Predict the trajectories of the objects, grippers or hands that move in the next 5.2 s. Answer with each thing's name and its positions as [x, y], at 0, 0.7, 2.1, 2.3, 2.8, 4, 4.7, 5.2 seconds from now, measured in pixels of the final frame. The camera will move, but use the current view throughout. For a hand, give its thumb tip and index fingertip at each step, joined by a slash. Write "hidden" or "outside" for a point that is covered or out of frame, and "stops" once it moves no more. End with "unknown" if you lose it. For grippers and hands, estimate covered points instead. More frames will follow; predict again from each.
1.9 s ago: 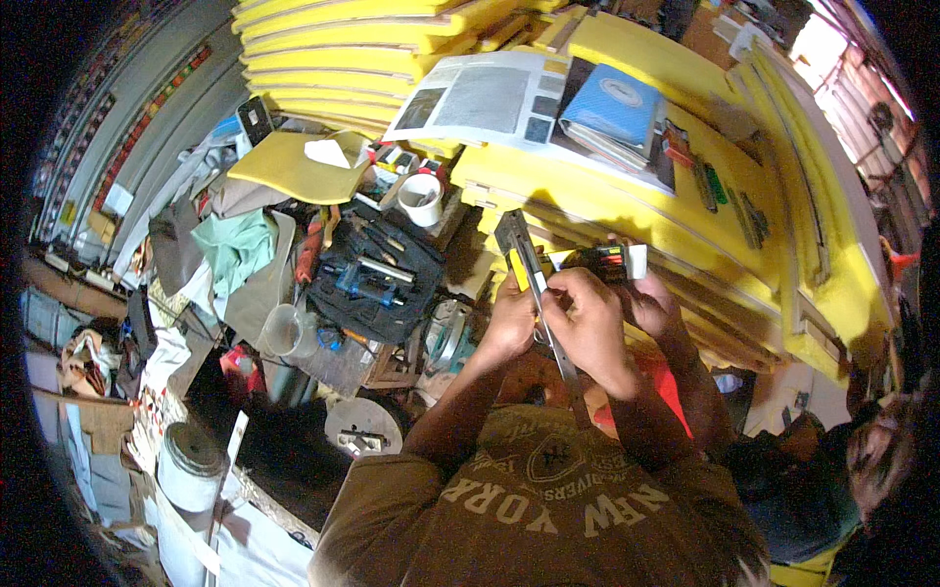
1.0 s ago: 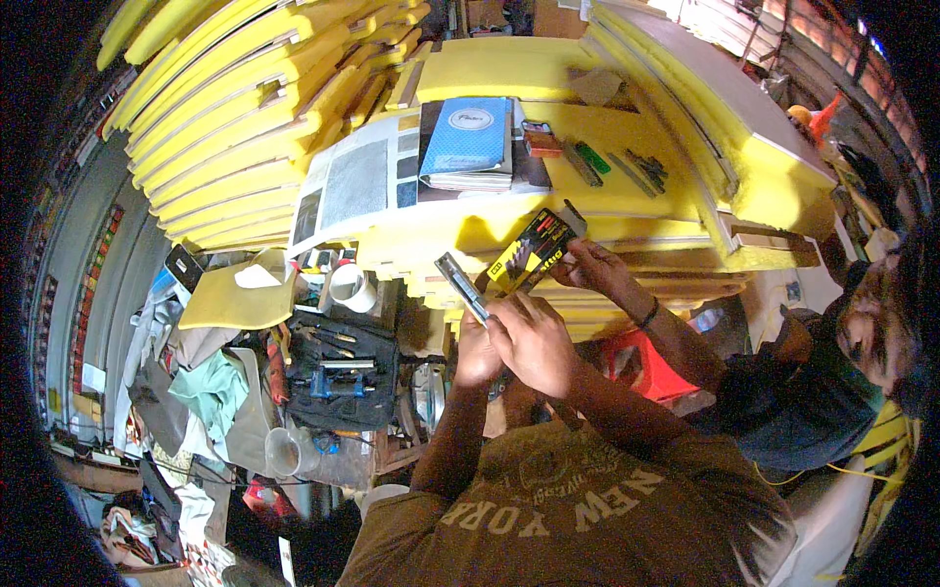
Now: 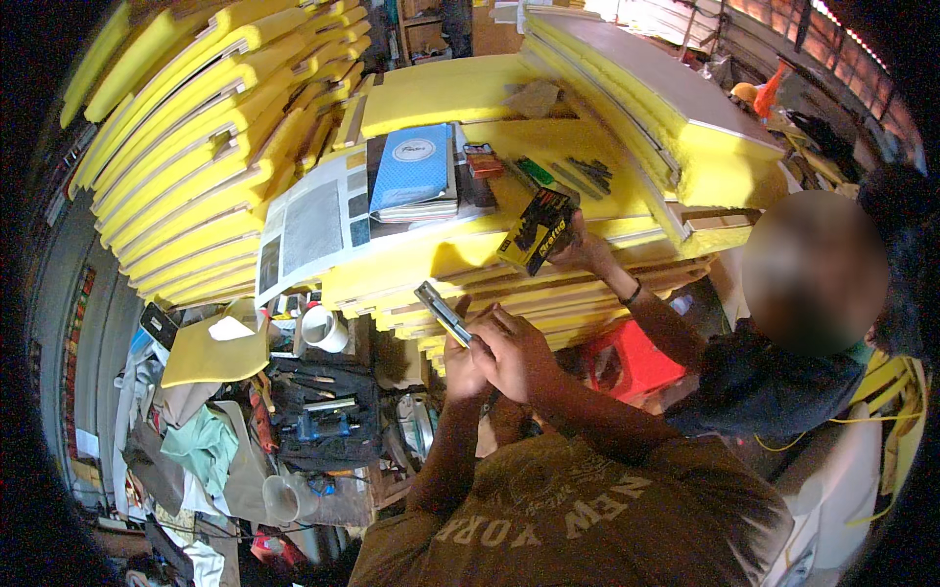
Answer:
metal staple gun with yellow grip: [446, 317] [484, 321] [498, 314] [499, 314] [509, 321] [506, 328] stops
left hand: [492, 337]/[472, 304] [515, 334]/[506, 306] [532, 339]/[522, 307] [525, 335]/[523, 309] [533, 339]/[529, 313] [523, 338]/[523, 312] [518, 327]/[518, 308] [519, 332]/[514, 309]
right hand: [480, 347]/[478, 331] [506, 354]/[507, 334] [510, 350]/[515, 328] [514, 350]/[518, 330] [520, 352]/[524, 333] [512, 351]/[519, 330] [543, 269]/[567, 222] [539, 240]/[573, 194]

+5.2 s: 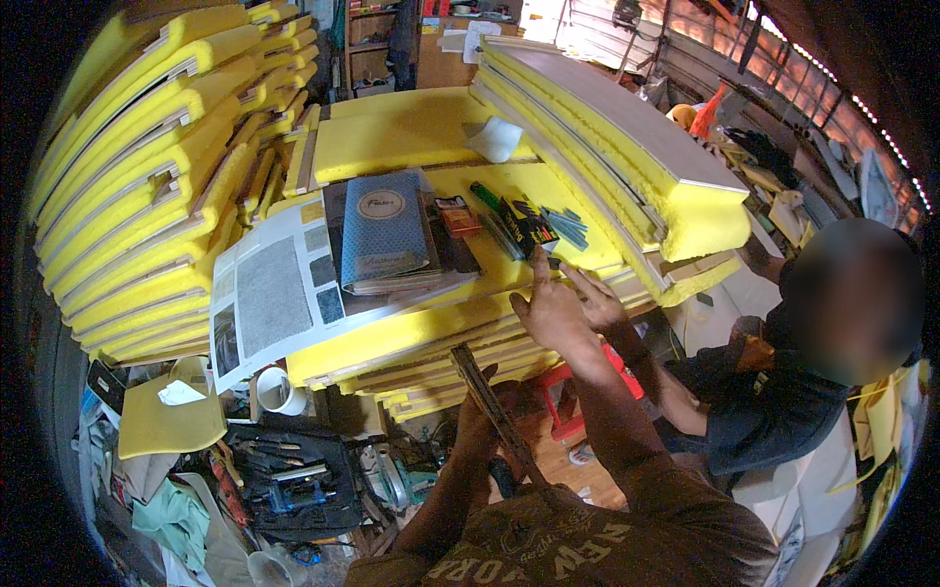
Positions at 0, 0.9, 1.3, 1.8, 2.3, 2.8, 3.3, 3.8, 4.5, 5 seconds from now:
metal staple gun with yellow grip: [483, 393] [485, 392] [476, 388] [469, 395] [429, 412] [423, 416] [419, 422] [408, 424] [388, 450] [372, 466]
strip of staples: hidden hidden hidden hidden hidden [430, 415] [418, 418] [425, 396] [450, 467] [428, 490]
left hand: [506, 395]/[494, 369] [506, 391]/[495, 366] [502, 392]/[491, 365] [493, 395]/[489, 370] [454, 418]/[443, 398] [450, 421]/[440, 409] [453, 427]/[438, 411] [435, 429]/[419, 411] [400, 462]/[381, 454] [378, 478]/[358, 468]
right hand: [519, 299]/[551, 249] [515, 303]/[549, 247] [537, 331]/[541, 310] [490, 399]/[473, 365] [444, 424]/[421, 393] [432, 415]/[426, 402] [414, 406]/[400, 399] [420, 370]/[409, 368] [415, 434]/[416, 455] [401, 463]/[405, 485]

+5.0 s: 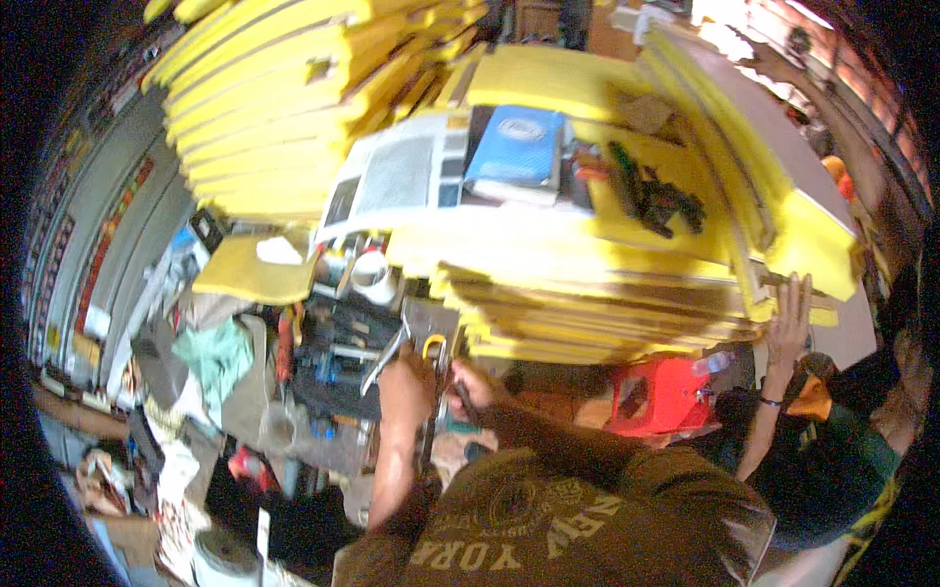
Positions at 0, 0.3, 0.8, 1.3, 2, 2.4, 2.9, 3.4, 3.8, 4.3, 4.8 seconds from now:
metal staple gun with yellow grip: [427, 352] [431, 342] [429, 351] [414, 367] [420, 368] [433, 362] stops
strip of staples: [466, 399] [456, 401] [441, 394] [426, 386] [430, 385] [437, 378] [441, 373] [431, 372] hidden hidden hidden
left hand: [427, 364]/[414, 349] [425, 356]/[418, 349] [411, 368]/[409, 359] [416, 380]/[413, 368] [423, 377]/[425, 376] [436, 374]/[439, 373] [443, 370]/[448, 362] stops
right hand: [455, 363]/[448, 385] [445, 367]/[441, 384] [422, 386]/[418, 399] [432, 386]/[431, 386] [434, 383]/[438, 375] [437, 375]/[439, 369] [441, 362]/[447, 356] [431, 357]/[435, 355] [431, 337]/[438, 334] [434, 344]/[439, 343] [435, 362]/[436, 348]

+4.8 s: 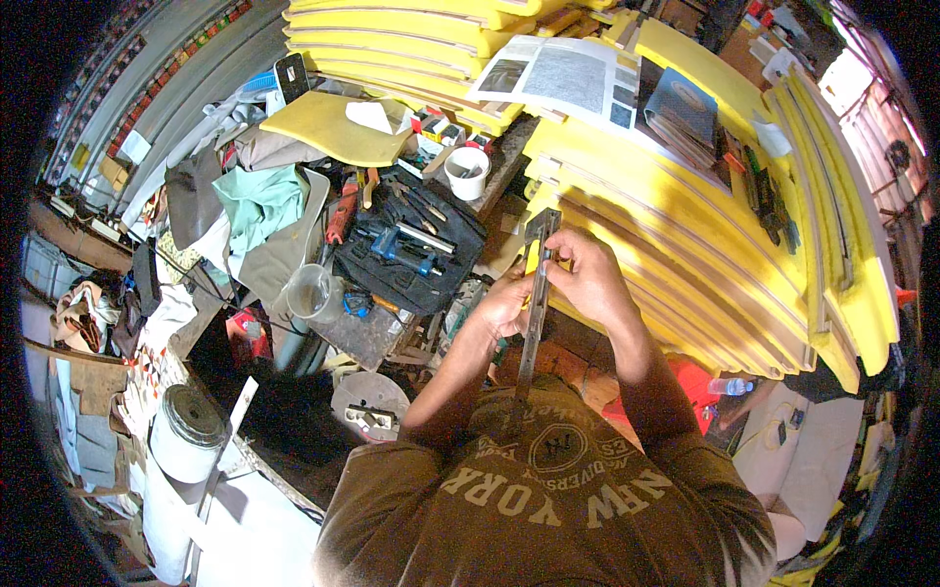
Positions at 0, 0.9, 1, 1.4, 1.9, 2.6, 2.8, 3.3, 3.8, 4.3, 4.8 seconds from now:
metal staple gun with yellow grip: [538, 267] [518, 256] [518, 248] [471, 285] [505, 287] [569, 273] [577, 274] [627, 283] [630, 297] [637, 291] [625, 255]
strip of staples: hidden hidden hidden hidden hidden hidden [624, 376] [687, 262] [665, 276] [669, 272] hidden
left hand: [544, 276]/[551, 269] [508, 277]/[500, 261] [513, 272]/[505, 261] [470, 295]/[466, 291] [505, 295]/[505, 290] [579, 275]/[581, 263] [586, 277]/[590, 269] [632, 289]/[633, 285] [636, 290]/[640, 297] [638, 292]/[642, 301] [624, 276]/[614, 257]
right hand: [551, 263]/[555, 249] [535, 263]/[514, 268] [525, 270]/[507, 276] [707, 257]/[705, 246] [797, 211]/[796, 205] [620, 353]/[610, 344] [632, 357]/[622, 343] [695, 257]/[699, 246] [677, 264]/[678, 256] [682, 267]/[685, 250] [661, 270]/[644, 264]

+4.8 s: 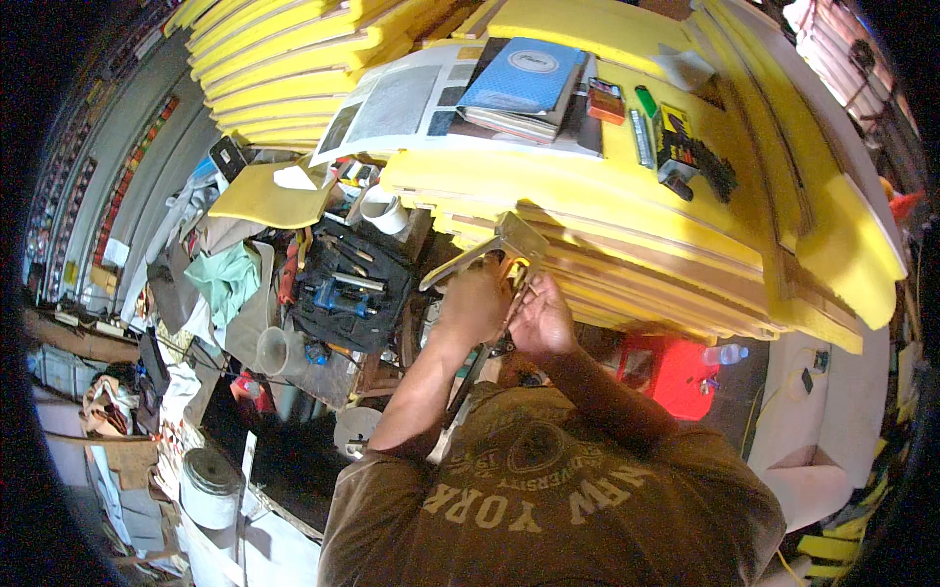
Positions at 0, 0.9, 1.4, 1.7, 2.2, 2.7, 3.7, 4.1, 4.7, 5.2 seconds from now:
metal staple gun with yellow grip: [507, 264] [458, 325] [443, 308] [452, 294] [442, 265] [408, 295] [408, 281] [407, 281] [423, 296] [417, 299]
black and yellow staple box: [676, 142] [676, 142] [676, 149] [688, 150] [521, 258] [452, 292] [454, 274] [454, 271] [459, 284] [451, 279]
left hand: [508, 287]/[496, 269] [459, 337]/[458, 331] [451, 320]/[457, 299] [457, 301]/[468, 283] [447, 277]/[462, 262] [421, 291]/[421, 273] [428, 277]/[426, 257] [421, 271]/[426, 254] [432, 286]/[439, 275] [418, 285]/[425, 280]
right hand: [548, 270]/[524, 270] [719, 153]/[727, 146] [680, 175]/[690, 149] [704, 154]/[704, 138] [580, 255]/[569, 243] [499, 314]/[496, 291] [503, 305]/[498, 285] [497, 299]/[501, 277] [495, 289]/[489, 273] [544, 250]/[545, 239]

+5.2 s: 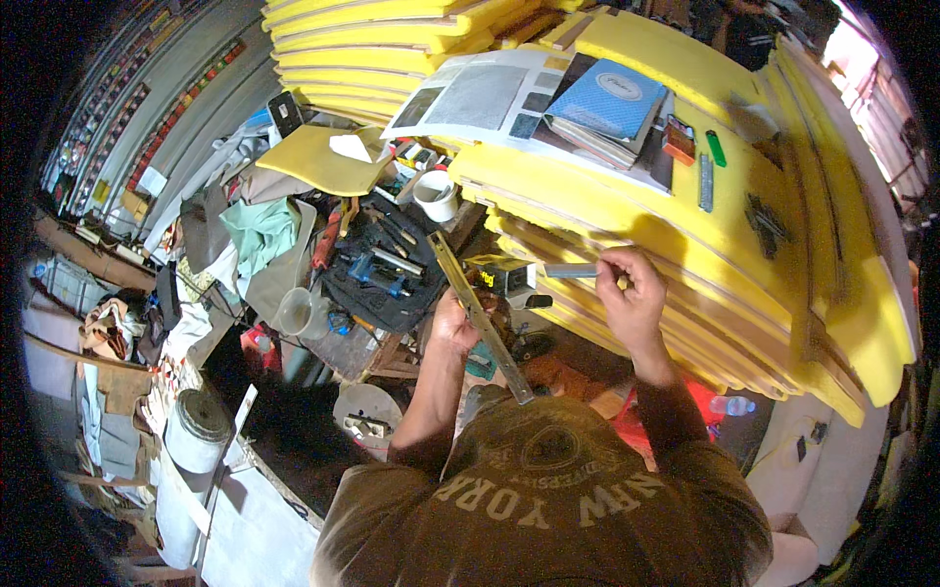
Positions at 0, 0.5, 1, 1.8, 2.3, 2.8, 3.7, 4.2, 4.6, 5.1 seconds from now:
metal staple gun with yellow grip: [461, 289] [459, 295] [472, 296] [500, 267] [495, 267] [466, 281] [468, 293] [473, 298] [473, 308] [482, 301]
black and yellow staple box: [499, 276] [500, 290] [516, 292] [540, 292] [534, 296] [510, 291] [512, 296] [515, 299] [517, 301] [528, 303]
long strip of staples: [571, 270] [724, 218] [711, 183] stops
left hand: [465, 275]/[473, 272] [470, 286]/[474, 286] [488, 291]/[493, 283] [512, 276]/[514, 270] [505, 279]/[507, 269] [476, 276]/[477, 261] [476, 285]/[489, 283] [482, 290]/[490, 285] [486, 296]/[491, 300] [490, 295]/[501, 293]
right hand: [602, 267]/[605, 257] [743, 244]/[747, 241] [721, 209]/[725, 202] [578, 285]/[556, 278] [574, 294]/[554, 285] [568, 308]/[556, 305] [599, 307]/[585, 301] stops

